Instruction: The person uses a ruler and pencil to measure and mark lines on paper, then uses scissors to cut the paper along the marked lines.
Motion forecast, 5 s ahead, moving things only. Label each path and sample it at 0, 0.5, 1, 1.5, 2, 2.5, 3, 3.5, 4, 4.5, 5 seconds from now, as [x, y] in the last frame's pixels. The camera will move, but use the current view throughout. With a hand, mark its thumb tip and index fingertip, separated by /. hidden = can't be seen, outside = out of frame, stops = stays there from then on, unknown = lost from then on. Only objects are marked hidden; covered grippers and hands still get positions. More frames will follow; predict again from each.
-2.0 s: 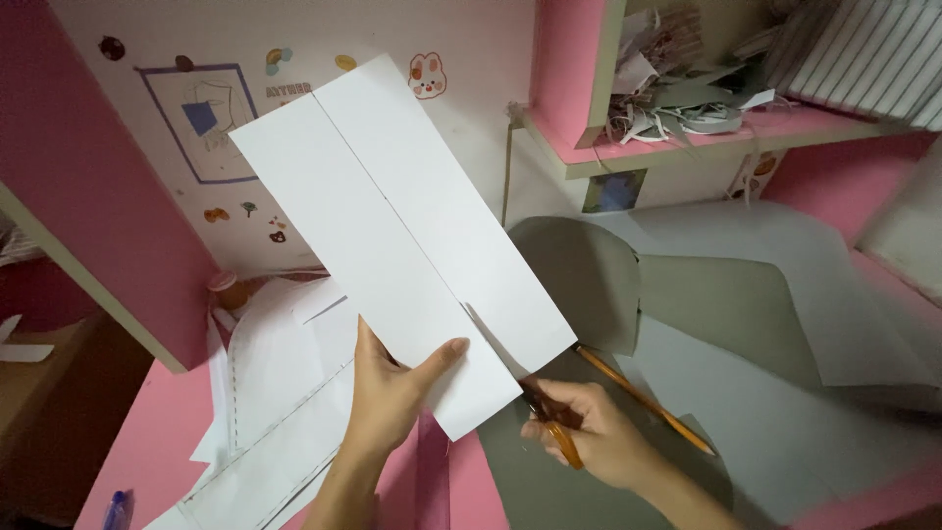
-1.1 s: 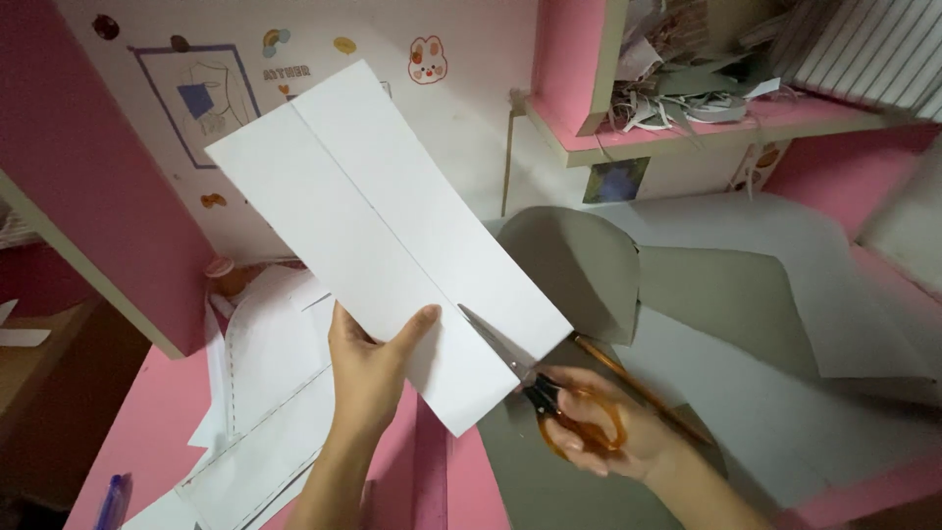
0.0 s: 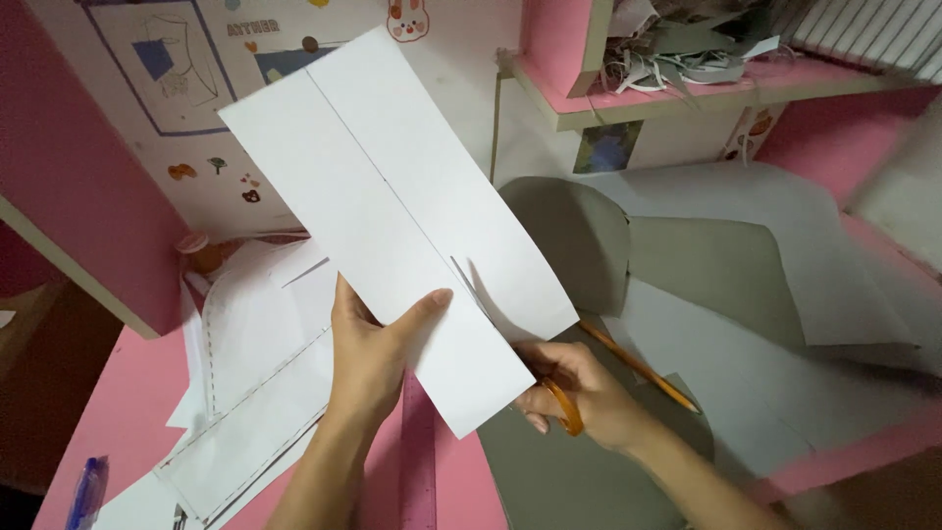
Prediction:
white paper sheet with ruled line: [391, 231] [396, 230] [400, 232] [401, 234] [400, 234] [402, 238] [400, 240] [395, 235] [413, 259] stops
right hand: [512, 399]/[506, 392] [527, 405]/[496, 387] [517, 404]/[489, 372] [528, 404]/[487, 381] [526, 401]/[487, 368] [523, 399]/[488, 366] [529, 402]/[490, 357] [528, 398]/[541, 411] [516, 395]/[495, 381] stops

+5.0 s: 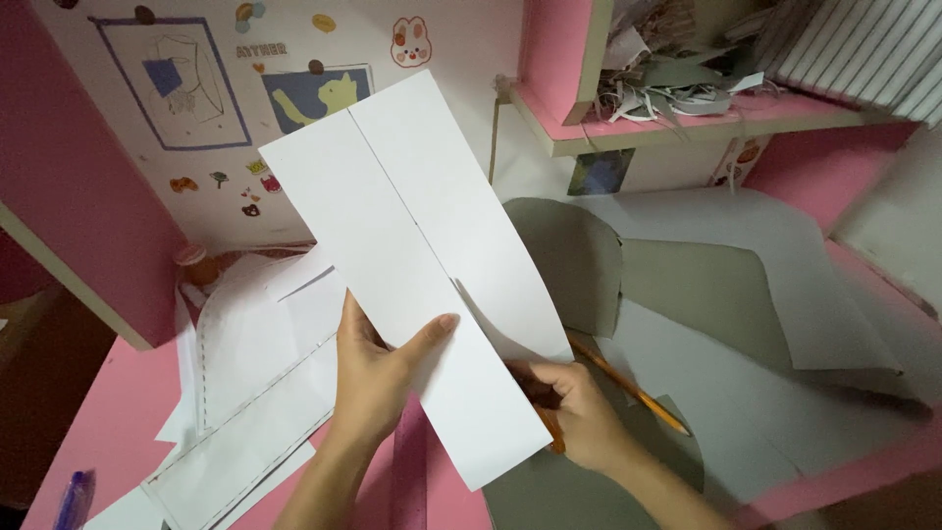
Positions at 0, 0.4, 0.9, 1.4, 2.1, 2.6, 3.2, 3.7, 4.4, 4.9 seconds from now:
white paper sheet with ruled line: [417, 275] [415, 277] [413, 288] [429, 297] [427, 296] [427, 298] [432, 322] [437, 328] [458, 343] [460, 346]
left hand: [451, 316]/[404, 268] [450, 316]/[403, 267] [425, 301]/[385, 268] [448, 315]/[411, 279] [448, 311]/[408, 276] [449, 311]/[408, 273] [424, 301]/[396, 279] [436, 306]/[405, 286] [452, 316]/[430, 294] [450, 317]/[435, 312]
right hand: [500, 403]/[494, 403] [495, 407]/[485, 394] [505, 411]/[483, 381] [504, 402]/[484, 378] [496, 402]/[479, 379] [497, 404]/[489, 404] [497, 413]/[481, 390] [512, 408]/[491, 377] [524, 401]/[496, 383] [529, 401]/[496, 382]

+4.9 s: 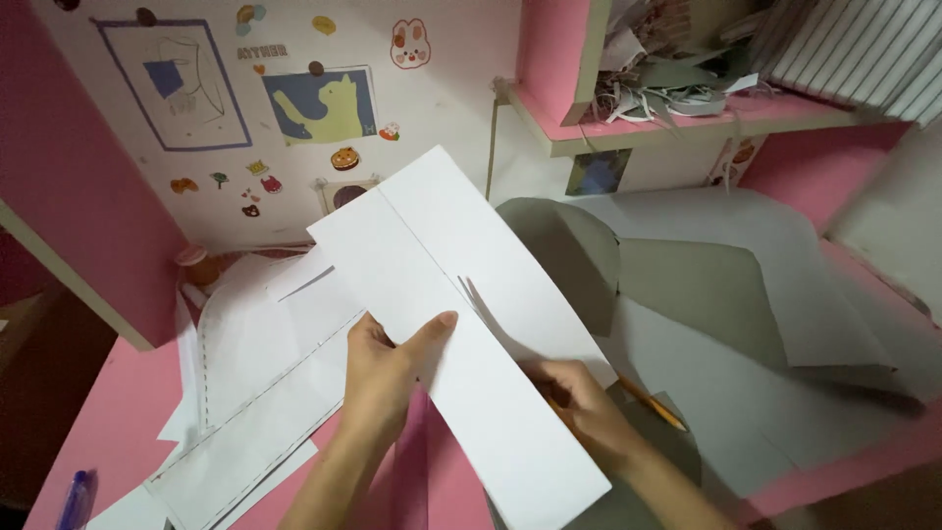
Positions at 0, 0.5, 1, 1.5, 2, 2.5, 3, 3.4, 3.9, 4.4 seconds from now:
white paper sheet with ruled line: [461, 344] [471, 338] [435, 342] [436, 350] [435, 352] [432, 346] [412, 347] [421, 350] stops
orange-handled scissors: [549, 397] [554, 403] [538, 402] [536, 407] [529, 408] [536, 410] [513, 409] [504, 408] [508, 401] [505, 400]
left hand: [451, 315]/[436, 311] [465, 322]/[435, 312] [448, 328]/[397, 291] [448, 324]/[399, 288] [447, 328]/[394, 286] [425, 311]/[388, 294] [409, 293]/[388, 313] [423, 295]/[401, 313] [422, 301]/[397, 317] [420, 300]/[395, 319]
right hand: [529, 397]/[496, 380] [516, 395]/[493, 373] [484, 402]/[473, 391] [481, 405]/[472, 390] [477, 396]/[470, 403] [481, 408]/[475, 398] [455, 411]/[448, 379] [440, 404]/[440, 389] [449, 399]/[449, 394] [446, 400]/[454, 401]

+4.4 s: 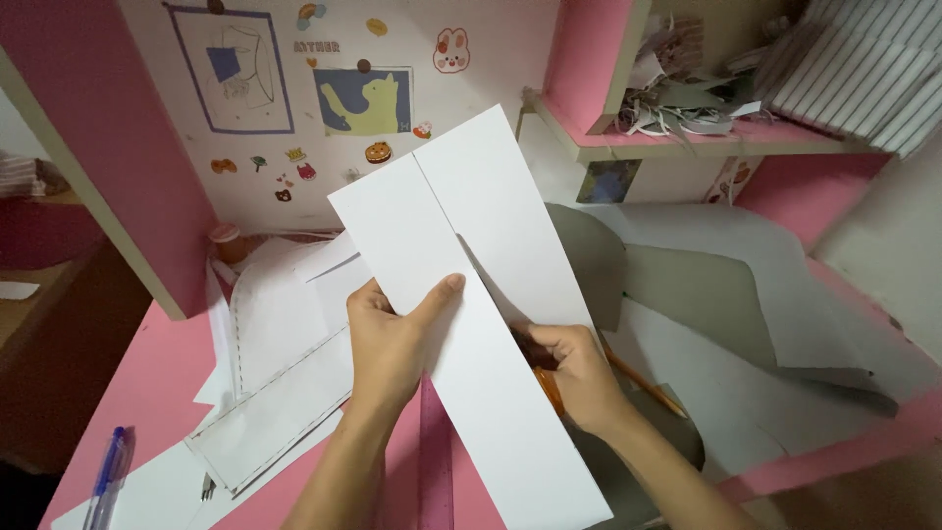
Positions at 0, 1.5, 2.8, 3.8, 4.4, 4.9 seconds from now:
white paper sheet with ruled line: [469, 324] [463, 333] [462, 342] [472, 359] [478, 367] [478, 370]
orange-handled scissors: [537, 370] [526, 346] [528, 346] [530, 351] [524, 342] [523, 342]
left hand: [468, 276]/[442, 292] [442, 263]/[422, 283] [447, 265]/[427, 288] [433, 264]/[425, 285] [437, 277]/[429, 302] [437, 274]/[430, 301]
right hand: [484, 367]/[490, 370] [472, 350]/[463, 329] [475, 347]/[466, 328] [486, 356]/[471, 335] [469, 345]/[459, 321] [469, 347]/[461, 322]

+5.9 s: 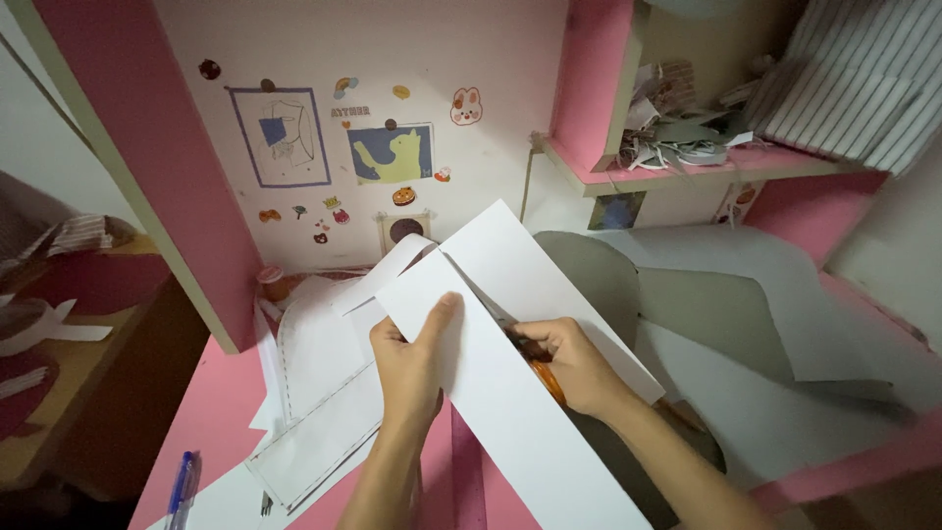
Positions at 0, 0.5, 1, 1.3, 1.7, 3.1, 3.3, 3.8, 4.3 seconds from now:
white paper sheet with ruled line: [499, 393] [503, 406] [502, 407] [498, 406] [498, 408] [387, 293] [390, 301] stops
plain white paper strip: hidden [523, 303] [523, 303] [523, 303] [523, 303] [523, 303] [523, 303] [641, 362] [738, 309]
orange-handled scissors: [536, 364] [537, 369] [534, 369] [531, 368] [531, 371] [661, 336] [674, 343] [674, 343] hidden
pink transparent ruler: [467, 474] [467, 474] [467, 474] [467, 474] [467, 474] [467, 474] [467, 474] [469, 431] [465, 475]
left hand: [461, 298]/[451, 320] [449, 303]/[440, 323] [453, 302]/[444, 321] [457, 298]/[447, 318] [457, 292]/[448, 314] [428, 282]/[412, 255] [469, 371]/[455, 352] [488, 475]/[464, 424] [476, 470]/[449, 447]
right hand: [487, 370]/[477, 351] [487, 375]/[476, 353] [485, 376]/[475, 356] [482, 377]/[473, 356] [484, 374]/[473, 356] [660, 348]/[654, 338] [594, 426]/[593, 362] [602, 418]/[588, 373] [704, 361]/[692, 335]

